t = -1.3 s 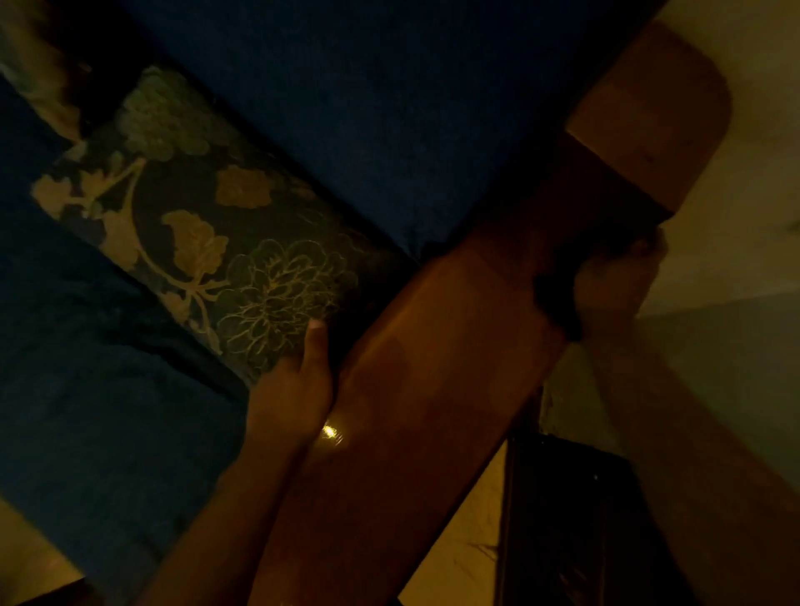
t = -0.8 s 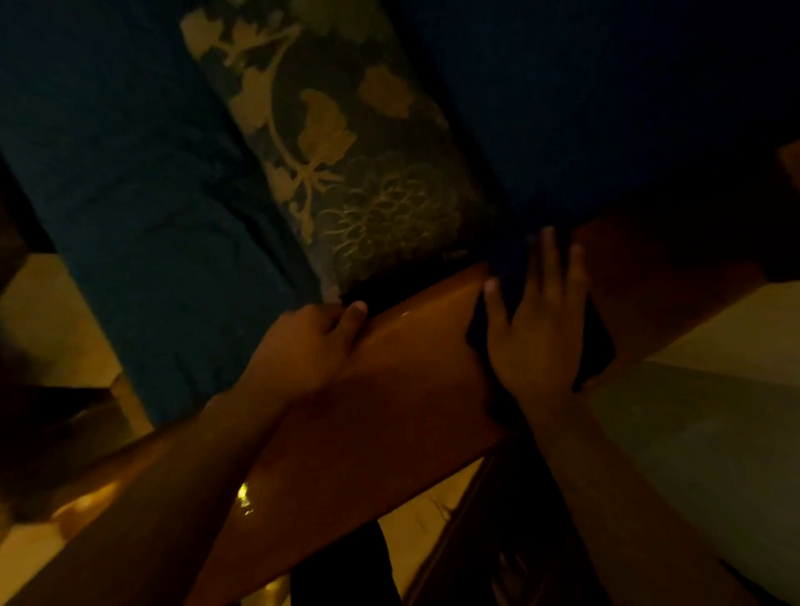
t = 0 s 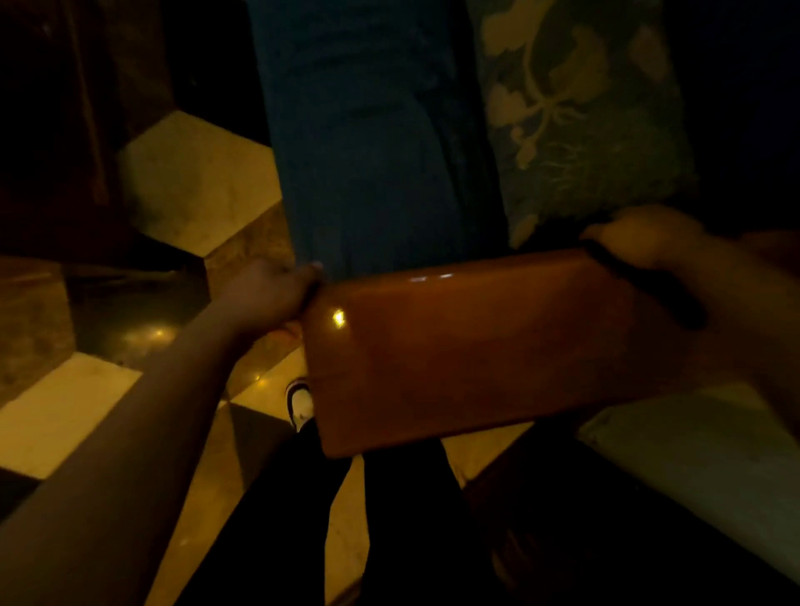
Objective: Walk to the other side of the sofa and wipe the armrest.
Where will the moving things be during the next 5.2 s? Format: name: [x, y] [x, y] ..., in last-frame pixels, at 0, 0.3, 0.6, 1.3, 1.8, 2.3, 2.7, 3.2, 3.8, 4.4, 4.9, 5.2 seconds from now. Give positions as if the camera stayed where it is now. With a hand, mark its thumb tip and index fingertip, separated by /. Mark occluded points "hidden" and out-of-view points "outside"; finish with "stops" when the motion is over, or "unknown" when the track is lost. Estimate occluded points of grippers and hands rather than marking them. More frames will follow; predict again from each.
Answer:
blue cleaning cloth: [650, 281] [333, 284] [402, 292] [586, 336] outside [761, 317] [414, 364] outside outside hidden hidden hidden
left hand: [318, 258]/[318, 296] [267, 291]/[322, 308] [258, 320]/[321, 348] [441, 372]/[402, 330] [747, 351]/[706, 305] [604, 356]/[591, 311] [340, 424]/[327, 372] outside/[15, 524] outside unknown
right hand: [565, 245]/[587, 245] [301, 275]/[348, 296] [343, 261]/[377, 271] [547, 346]/[576, 293] outside [717, 298]/[765, 278] [349, 391]/[342, 327] outside outside unknown

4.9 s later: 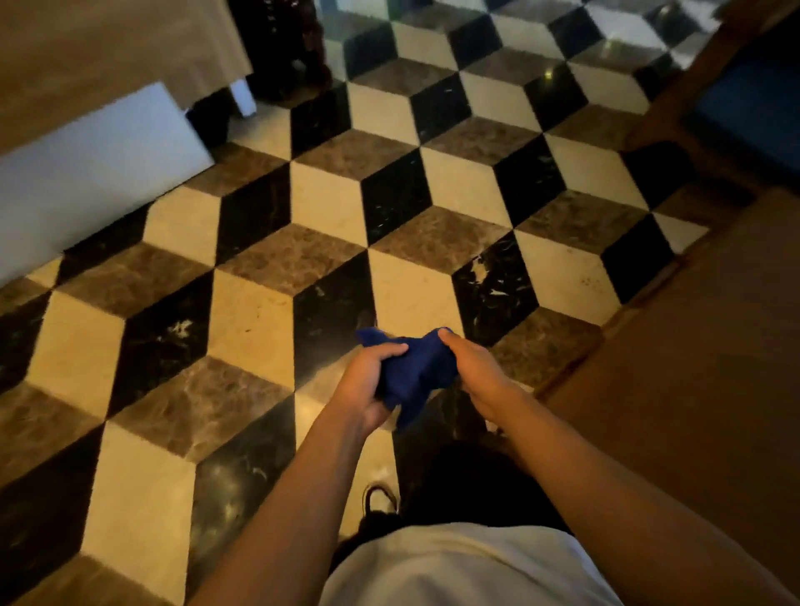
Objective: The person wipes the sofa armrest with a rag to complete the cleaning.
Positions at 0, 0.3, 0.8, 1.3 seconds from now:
blue cleaning cloth: [412, 370] [470, 241] [612, 151] [734, 119]
left hand: [417, 341]/[418, 340] [481, 219]/[477, 226] [624, 139]/[615, 150] [738, 112]/[731, 116]
right hand: [444, 325]/[434, 338] [498, 225]/[472, 259] [645, 131]/[637, 140] [754, 124]/[750, 131]

